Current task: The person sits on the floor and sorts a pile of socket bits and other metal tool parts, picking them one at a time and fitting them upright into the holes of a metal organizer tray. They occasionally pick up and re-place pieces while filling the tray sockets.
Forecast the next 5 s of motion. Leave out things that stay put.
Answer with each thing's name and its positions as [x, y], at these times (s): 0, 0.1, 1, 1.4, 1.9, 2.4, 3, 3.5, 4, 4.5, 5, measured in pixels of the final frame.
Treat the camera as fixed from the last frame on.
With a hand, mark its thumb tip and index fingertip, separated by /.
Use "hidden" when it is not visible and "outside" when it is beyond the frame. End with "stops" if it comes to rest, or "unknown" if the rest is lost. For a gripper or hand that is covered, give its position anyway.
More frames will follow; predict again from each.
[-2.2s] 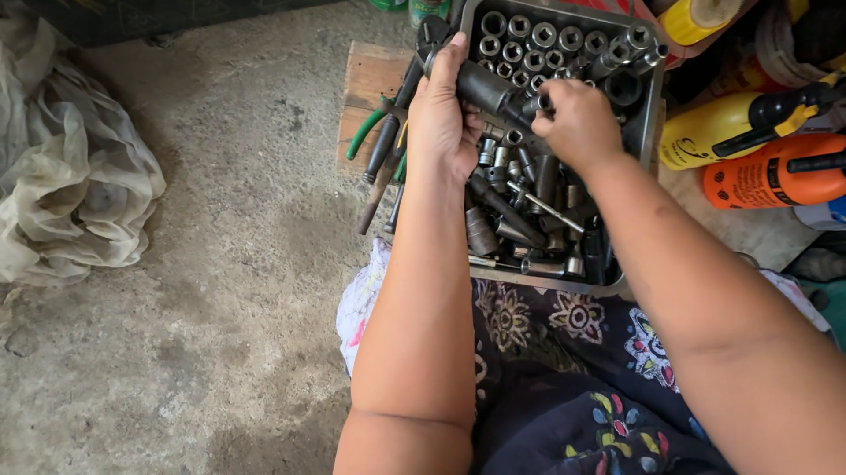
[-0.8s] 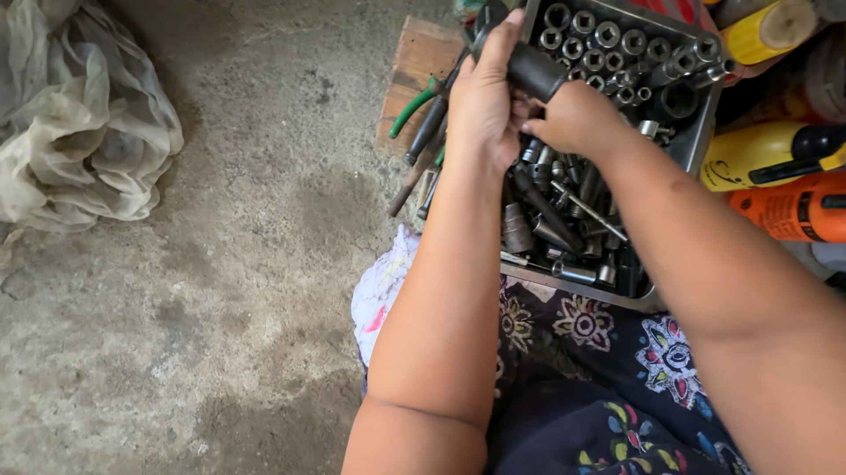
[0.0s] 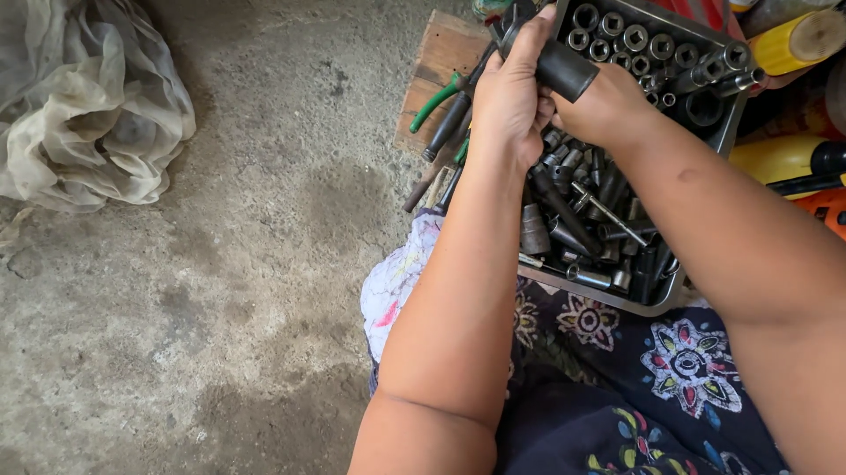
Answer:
large black deep socket: [562, 69] [564, 69] [557, 72] [555, 71] [557, 67] [552, 66] [555, 66] [547, 63] stops
short chrome socket: hidden hidden hidden hidden hidden hidden hidden [662, 30] [606, 100] [600, 104] hidden
left hand: [545, 13]/[538, 48] [544, 16]/[537, 50] [540, 15]/[538, 48] [543, 17]/[537, 52] [536, 14]/[533, 44] [534, 9]/[529, 40] [532, 12]/[528, 37] stops
right hand: [553, 111]/[549, 91] [545, 105]/[548, 89] [539, 101]/[538, 85] [536, 103]/[535, 93] [542, 108]/[548, 83] [553, 113]/[563, 90] [555, 104]/[575, 91] [683, 26]/[656, 23] [602, 111]/[606, 87] [599, 114]/[604, 92] [539, 128]/[543, 95]

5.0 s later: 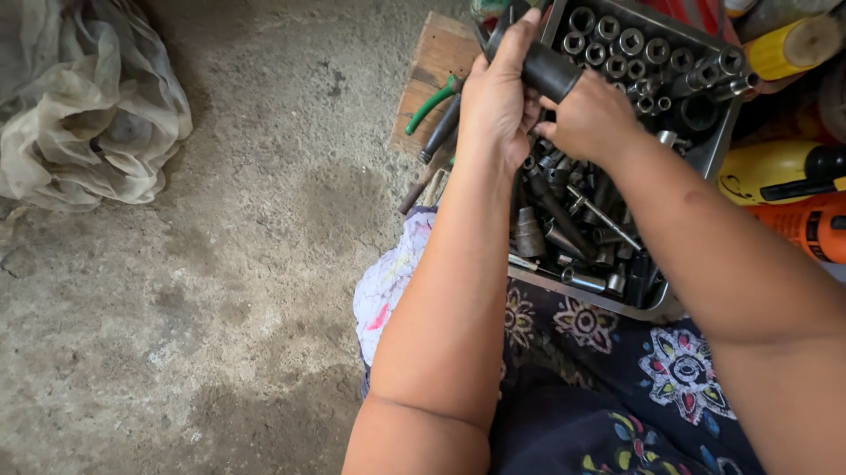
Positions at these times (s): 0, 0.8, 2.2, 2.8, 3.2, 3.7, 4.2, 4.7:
slim black deep socket: hidden hidden hidden hidden hidden hidden [567, 119] [586, 124]
right hand: [539, 131]/[543, 98] [556, 98]/[567, 83] [550, 123]/[562, 102] [535, 148]/[548, 127] [534, 154]/[544, 140] [553, 140]/[569, 122] [564, 145]/[588, 131] [590, 143]/[606, 125]

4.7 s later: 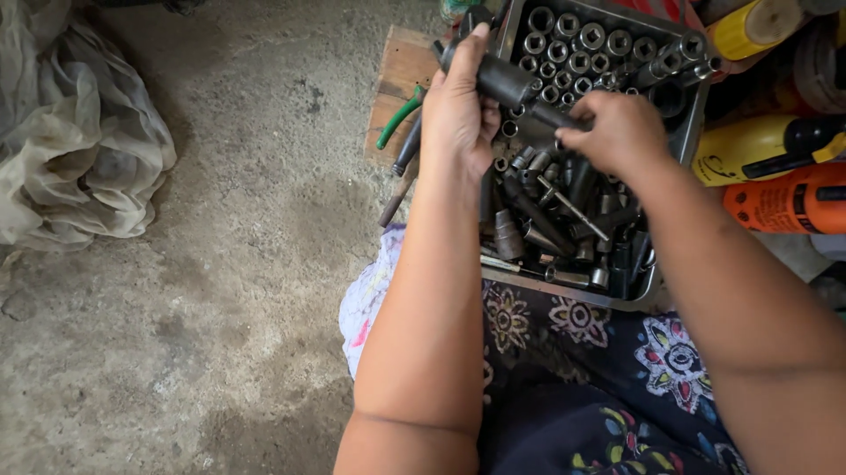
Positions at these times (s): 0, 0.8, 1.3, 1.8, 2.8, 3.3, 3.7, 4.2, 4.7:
large black deep socket: [502, 80] [522, 130] [524, 138] [540, 137] [534, 142] [560, 172] [551, 162] [545, 157] [531, 144]
slim black deep socket: [556, 119] [740, 61] [754, 32] [665, 81] [651, 125] [592, 145] [582, 128] [575, 119] [557, 103]
left hand: [475, 31]/[479, 53] [521, 87]/[510, 102] [527, 96]/[511, 110] [545, 92]/[525, 110] [535, 92]/[539, 101] [592, 141]/[598, 136] [581, 123]/[590, 124] [574, 110]/[588, 115] [554, 95]/[559, 96]
right hand: [562, 138]/[576, 117] [753, 60]/[771, 52] [758, 49]/[797, 27] [665, 91]/[681, 64] [685, 126]/[690, 104] [641, 115]/[649, 116] [600, 152]/[628, 146] [626, 139]/[641, 130] [684, 151]/[699, 142]

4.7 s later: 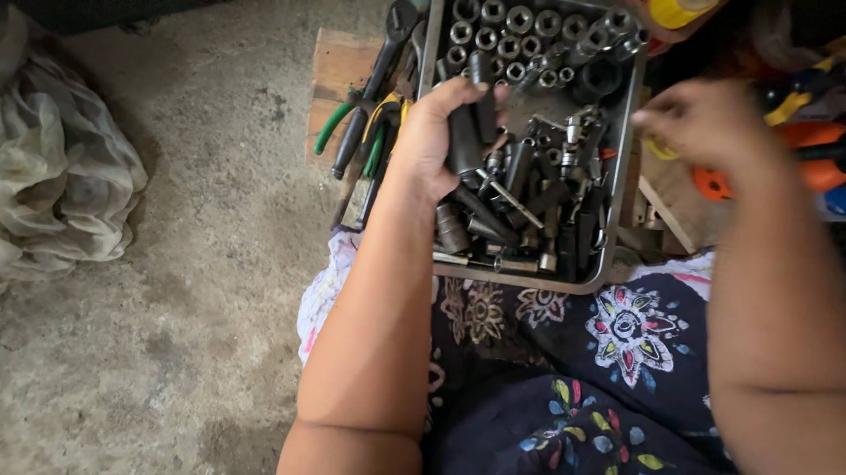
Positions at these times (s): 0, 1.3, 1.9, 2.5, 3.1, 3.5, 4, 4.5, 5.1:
large black deep socket: [464, 139] [413, 110] [428, 119] [433, 121] [435, 120] [441, 119] [475, 129] [514, 160] [489, 144]
slim black deep socket: [482, 95] [419, 64] [434, 71] [443, 76] [445, 76] [451, 76] [492, 92] [544, 121] [635, 95]
small shiny metal adapter: hidden hidden [600, 127] [599, 128] [639, 92] [622, 65] [608, 67] stops
left hand: [476, 88]/[485, 87] [406, 55]/[421, 46] [425, 66]/[441, 57] [432, 67]/[447, 60] [434, 66]/[448, 60] [441, 65]/[456, 63] [484, 83]/[492, 77] [525, 116]/[526, 112] [491, 102]/[491, 108]
right hand: [640, 123]/[657, 112] [463, 178]/[496, 181] [605, 126]/[592, 105] [607, 143]/[604, 124] [635, 100]/[640, 87] [627, 73]/[641, 58] [628, 92]/[638, 72] [538, 157]/[546, 132] [626, 111]/[637, 88]

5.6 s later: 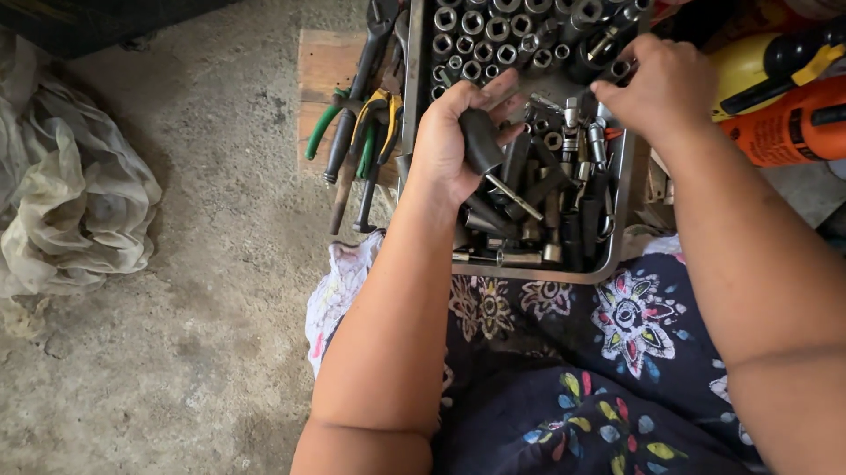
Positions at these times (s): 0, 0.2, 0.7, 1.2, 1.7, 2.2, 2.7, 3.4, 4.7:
large black deep socket: [480, 140] [479, 142] [480, 144] [479, 144] [478, 145] [469, 144] [471, 146] [490, 146] [451, 114]
slim black deep socket: [617, 74] [616, 77] [610, 79] [611, 100] [628, 25] stops
small shiny metal adapter: [601, 45] [601, 45] [601, 45] [601, 45] [601, 45] [601, 45] [601, 45] [587, 63] hidden
wide black impact socket: [594, 55] [594, 55] [594, 55] [594, 55] [594, 55] [594, 55] [594, 71] [577, 72] [564, 73]
left hand: [478, 94]/[480, 100] [477, 95]/[481, 102] [482, 99]/[485, 103] [480, 99]/[481, 102] [482, 99]/[483, 102] [470, 97]/[471, 100] [471, 99]/[473, 98] [491, 101]/[527, 74] [424, 86]/[438, 86]
right hand: [600, 90]/[629, 61] [614, 82]/[641, 63] [600, 88]/[622, 61] [607, 112]/[611, 85] [622, 38]/[640, 13] [616, 90]/[655, 65] [592, 95]/[627, 64] [593, 84]/[613, 66] [569, 72]/[580, 59]

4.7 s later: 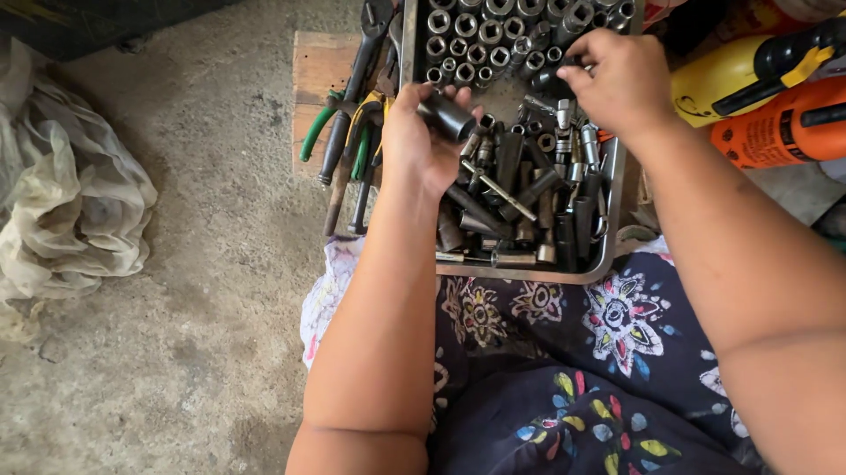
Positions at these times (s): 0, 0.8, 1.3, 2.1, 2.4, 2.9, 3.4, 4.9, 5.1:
large black deep socket: [447, 115] [441, 116] [430, 116] [438, 121] [456, 117] [529, 106] [581, 49] stops
wide black impact socket: [558, 74] [584, 75] [582, 81] [590, 95] [590, 95] [590, 95] [590, 95] [590, 95] hidden
left hand: [419, 87]/[434, 87] [414, 84]/[427, 84] [404, 82]/[417, 83] [414, 88]/[426, 89] [440, 86]/[453, 82] [524, 139]/[482, 30] [501, 114]/[475, 71] [497, 107]/[479, 66] [491, 114]/[483, 75]
right hand: [562, 73]/[573, 60] [652, 89]/[627, 87] [625, 100]/[599, 92] [610, 51]/[628, 38] [610, 43]/[636, 32] [547, 119]/[537, 75] [595, 64]/[613, 21] [595, 72]/[619, 53] [564, 133]/[528, 113]

